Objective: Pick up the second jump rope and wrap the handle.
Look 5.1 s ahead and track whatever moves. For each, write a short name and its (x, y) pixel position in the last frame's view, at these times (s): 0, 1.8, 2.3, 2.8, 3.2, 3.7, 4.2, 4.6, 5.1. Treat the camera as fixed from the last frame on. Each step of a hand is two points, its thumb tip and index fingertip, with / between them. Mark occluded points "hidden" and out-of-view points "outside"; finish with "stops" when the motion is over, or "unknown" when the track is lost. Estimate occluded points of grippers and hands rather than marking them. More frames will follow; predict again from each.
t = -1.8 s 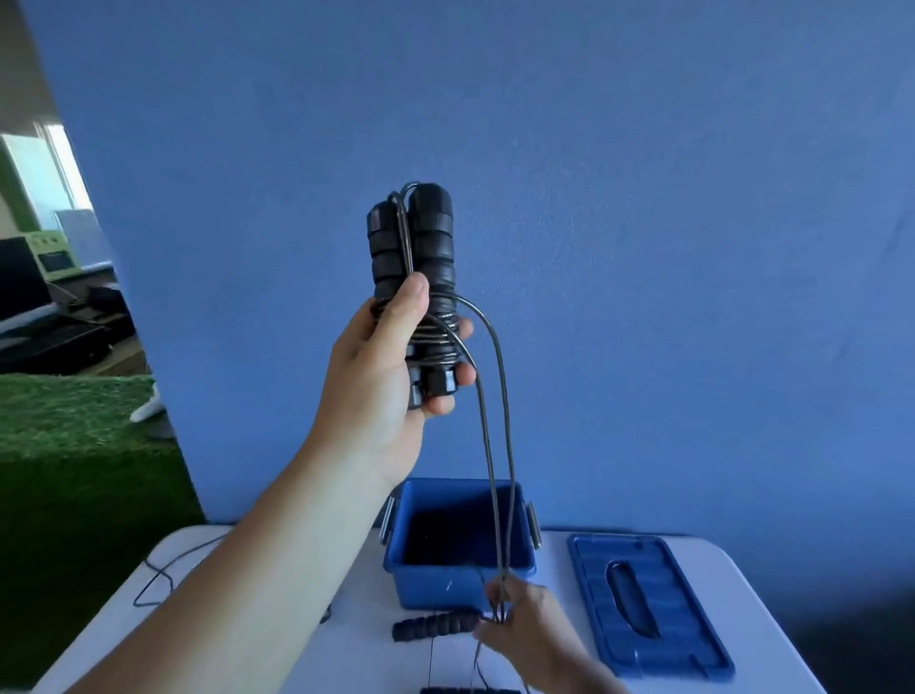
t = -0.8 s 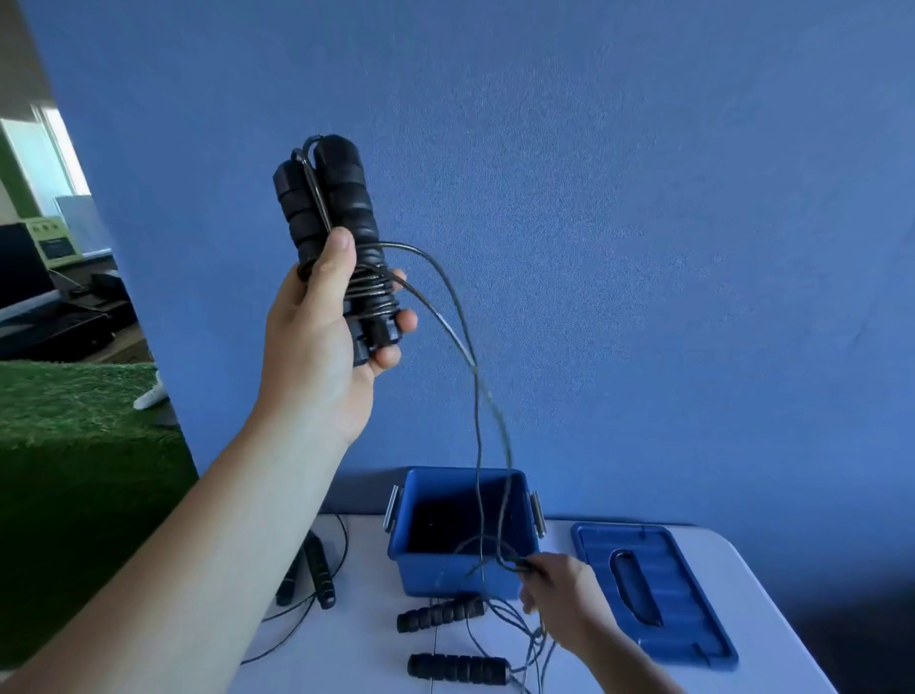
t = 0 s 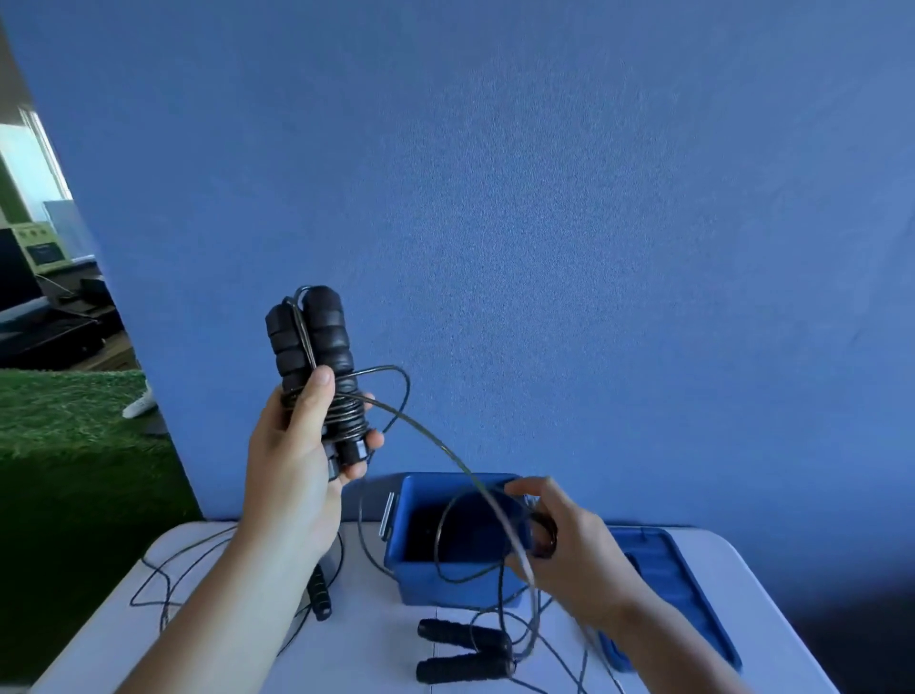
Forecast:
black jump rope with ribbed foam handles: (323, 384) (455, 394) (499, 455) (496, 583) (465, 516) (477, 484) (500, 574) (456, 536) (461, 473)
black jump rope with ribbed foam handles: (479, 647) (505, 651) (505, 651) (505, 651) (505, 651) (505, 651) (505, 651) (505, 651) (542, 633)
left hand: (326, 367)/(339, 371) (458, 388)/(453, 399) (470, 444)/(477, 462) (490, 527)/(471, 533) (446, 481)/(444, 494) (445, 456)/(452, 474) (518, 526)/(486, 531) (476, 496)/(442, 506) (451, 448)/(468, 477)
right hand: (516, 558)/(508, 501) (509, 453)/(502, 465) (502, 499)/(519, 551) (486, 500)/(530, 500) (514, 492)/(512, 532) (510, 553)/(512, 594) (508, 541)/(537, 538) (484, 466)/(505, 493) (498, 465)/(511, 486)

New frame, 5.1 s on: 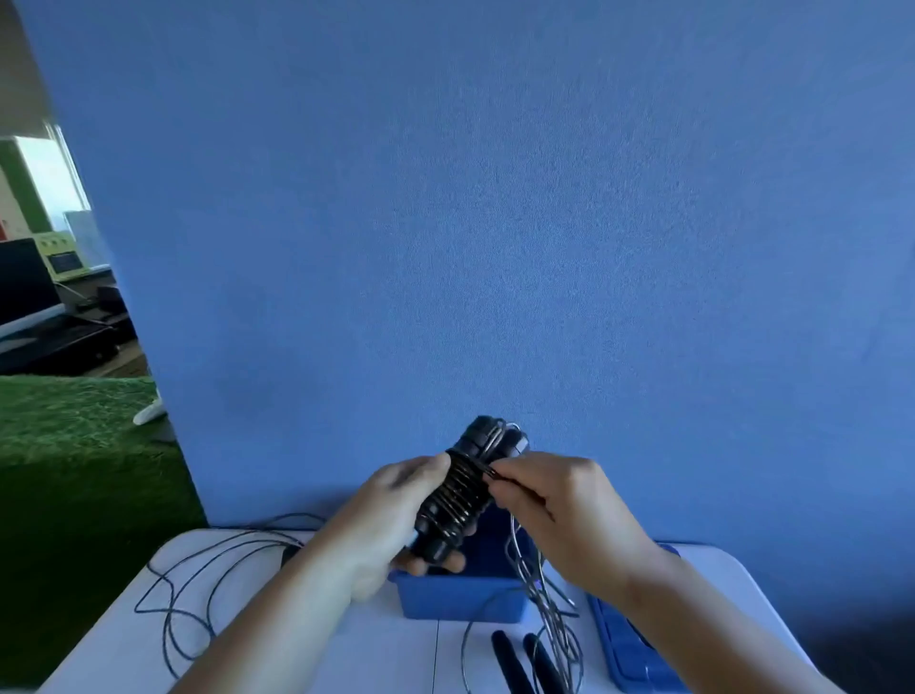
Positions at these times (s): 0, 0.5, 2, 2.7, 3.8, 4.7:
black jump rope with ribbed foam handles: (462, 486) (473, 491) (410, 385) (369, 354) (367, 335) (405, 369)
black jump rope with ribbed foam handles: (532, 654) (528, 651) (558, 649) (514, 654) (438, 642) (427, 637)
left hand: (452, 462)/(469, 491) (486, 444)/(492, 485) (422, 348)/(428, 370) (373, 315)/(381, 335) (373, 298)/(381, 321) (416, 330)/(422, 355)
right hand: (499, 479)/(511, 500) (506, 471)/(500, 463) (513, 588)/(553, 537) (541, 585)/(550, 603) (530, 590)/(537, 605) (484, 493)/(469, 518)

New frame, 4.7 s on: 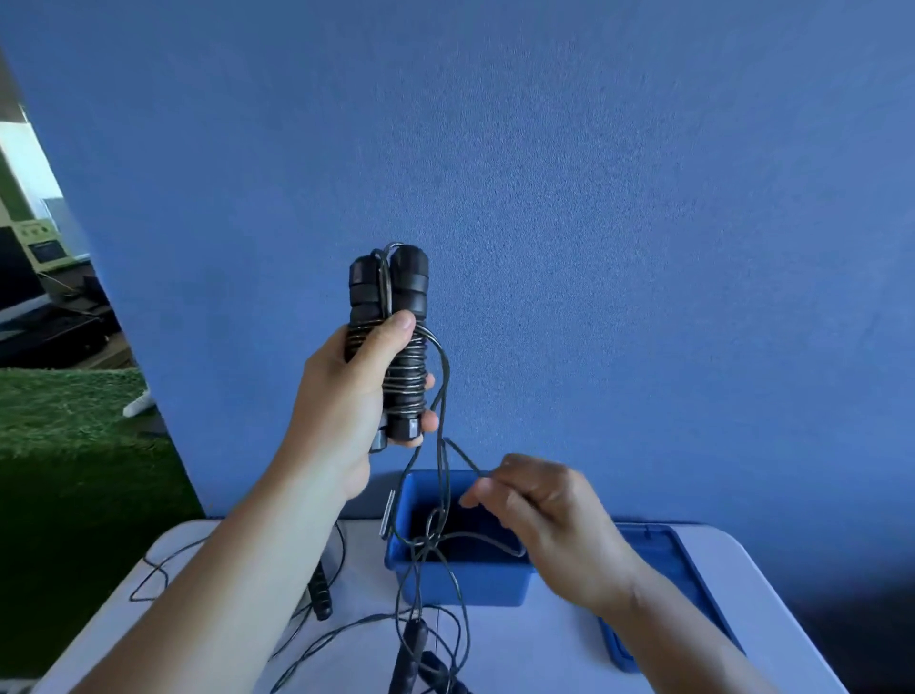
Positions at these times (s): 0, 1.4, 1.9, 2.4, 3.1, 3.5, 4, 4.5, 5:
black jump rope with ribbed foam handles: (397, 355) (469, 391) (417, 384) (396, 375) (405, 375) (386, 366) (398, 362) (367, 350) (334, 335)
black jump rope with ribbed foam handles: (425, 637) (456, 643) (468, 666) (447, 688) (447, 664) (468, 668) (453, 680) (465, 681) (491, 655)
left hand: (408, 314)/(414, 340) (487, 363)/(487, 384) (434, 349)/(439, 378) (411, 343)/(417, 368) (419, 341)/(424, 367) (403, 332)/(411, 356) (409, 328)/(420, 349) (376, 312)/(389, 339) (333, 297)/(354, 318)
right hand: (483, 482)/(468, 508) (489, 432)/(484, 438) (515, 465)/(485, 428) (534, 575)/(513, 562) (483, 542)/(468, 541) (497, 540)/(498, 521) (472, 613)/(440, 599) (507, 598)/(481, 608) (578, 519)/(580, 561)

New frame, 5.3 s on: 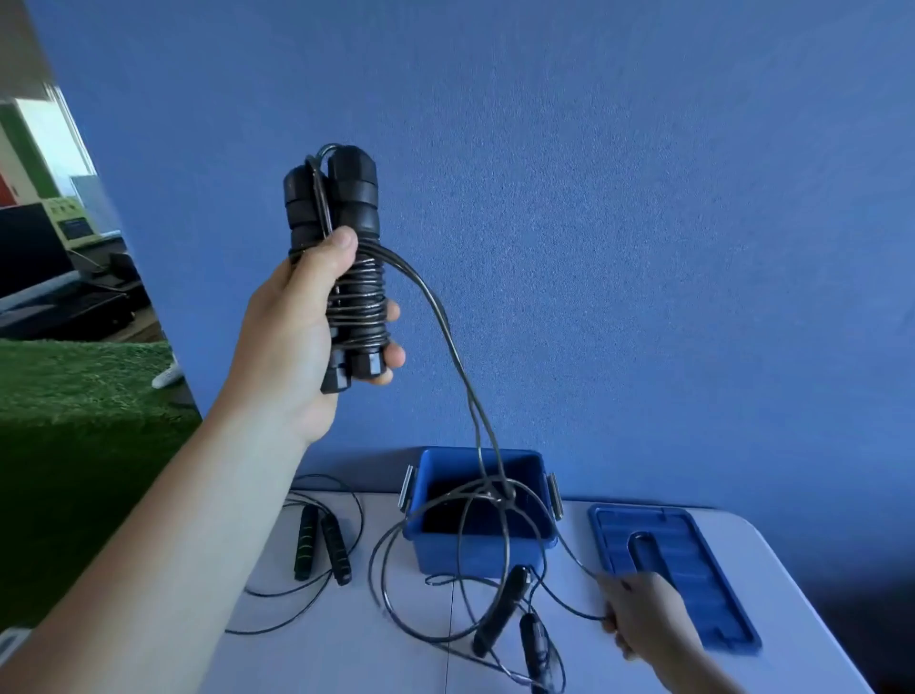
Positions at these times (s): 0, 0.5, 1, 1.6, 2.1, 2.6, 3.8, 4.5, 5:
black jump rope with ribbed foam handles: (350, 275) (422, 313) (435, 331) (447, 372) (486, 421) (484, 378) (498, 447) (473, 382) (494, 415)
black jump rope with ribbed foam handles: (512, 615) (474, 627) (476, 637) (490, 605) (534, 604) (520, 606) (548, 556) (526, 550) (525, 577)
left hand: (349, 231)/(370, 259) (445, 272)/(441, 301) (457, 293)/(451, 325) (462, 341)/(465, 362) (469, 399)/(484, 457) (497, 335)/(521, 369) (512, 412)/(567, 428) (476, 348)/(515, 361) (508, 379)/(529, 412)
right hand: (606, 581)/(616, 627) (497, 528)/(470, 494) (480, 573)/(504, 560) (609, 360)/(610, 374) (638, 336)/(634, 343) (572, 417)/(602, 393) (650, 295)/(629, 326) (538, 428)/(530, 478) (687, 330)/(668, 348)

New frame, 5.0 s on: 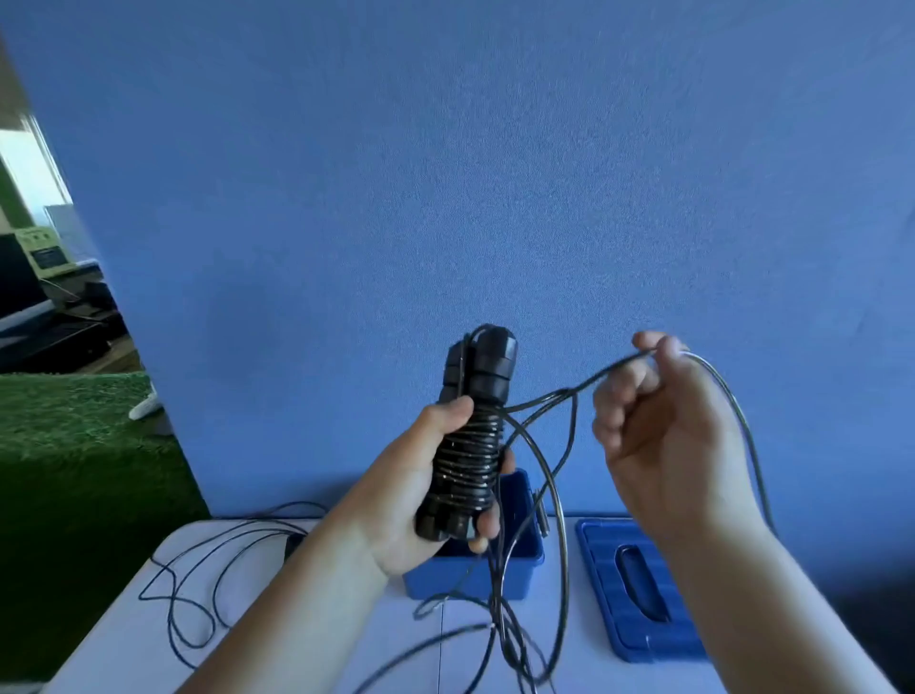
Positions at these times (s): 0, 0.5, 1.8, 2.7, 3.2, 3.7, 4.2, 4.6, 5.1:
black jump rope with ribbed foam handles: (470, 436) (444, 433) (460, 437) (437, 460) (469, 485) (365, 446) (332, 428) (344, 409) (379, 399)
black jump rope with ribbed foam handles: (503, 594) (518, 574) (482, 609) (528, 551) (546, 566) (569, 532) (549, 557) (523, 579) (499, 597)
left hand: (482, 401)/(504, 431) (449, 402)/(488, 412) (460, 395)/(503, 430) (447, 424)/(479, 448) (469, 433)/(509, 474) (350, 411)/(405, 415) (311, 398)/(361, 400) (324, 375)/(379, 377) (363, 366)/(422, 379)
right hand: (645, 350)/(628, 368) (579, 378)/(546, 416) (481, 525)/(483, 527) (596, 387)/(583, 410) (591, 396)/(585, 436) (616, 398)/(621, 439) (626, 498)/(611, 509) (590, 562)/(611, 580) (475, 548)/(466, 494)

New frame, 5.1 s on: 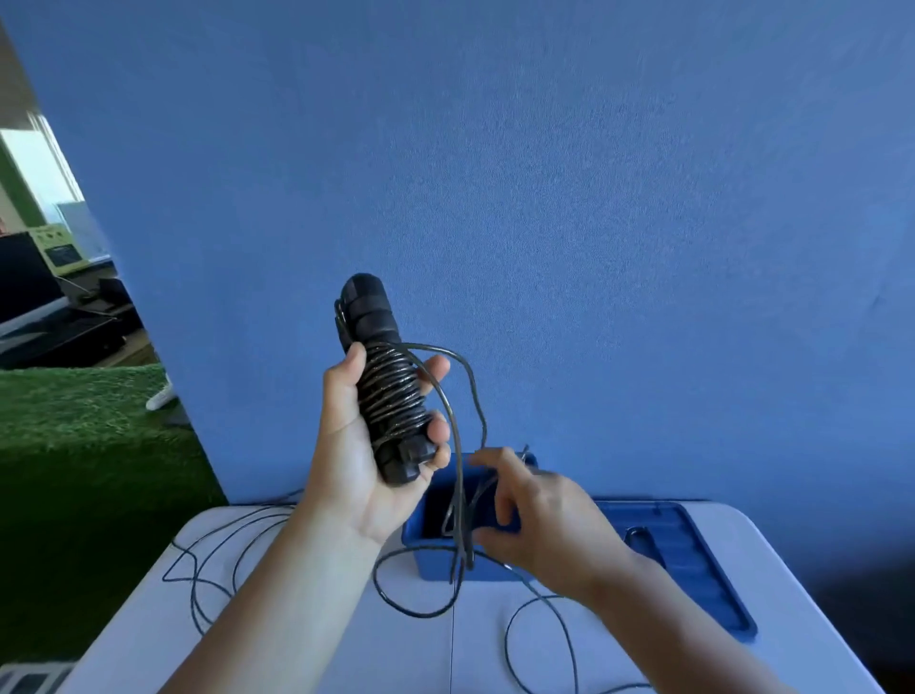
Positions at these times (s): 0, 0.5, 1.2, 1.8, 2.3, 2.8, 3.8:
black jump rope with ribbed foam handles: (386, 379) (356, 383) (326, 352) (356, 352) (341, 338) (325, 323) (330, 326)
black jump rope with ribbed foam handles: (508, 572) (507, 573) (523, 562) (499, 591) (545, 600) (503, 574) (532, 580)
left hand: (370, 347)/(428, 360) (337, 354)/(392, 369) (304, 322)/(354, 326) (330, 323)/(384, 329) unknown
right hand: (483, 526)/(474, 474) (512, 508)/(495, 489) (568, 568)/(567, 598) (455, 523)/(463, 535) (520, 502)/(534, 527) (539, 529)/(521, 505) (565, 547)/(578, 569)

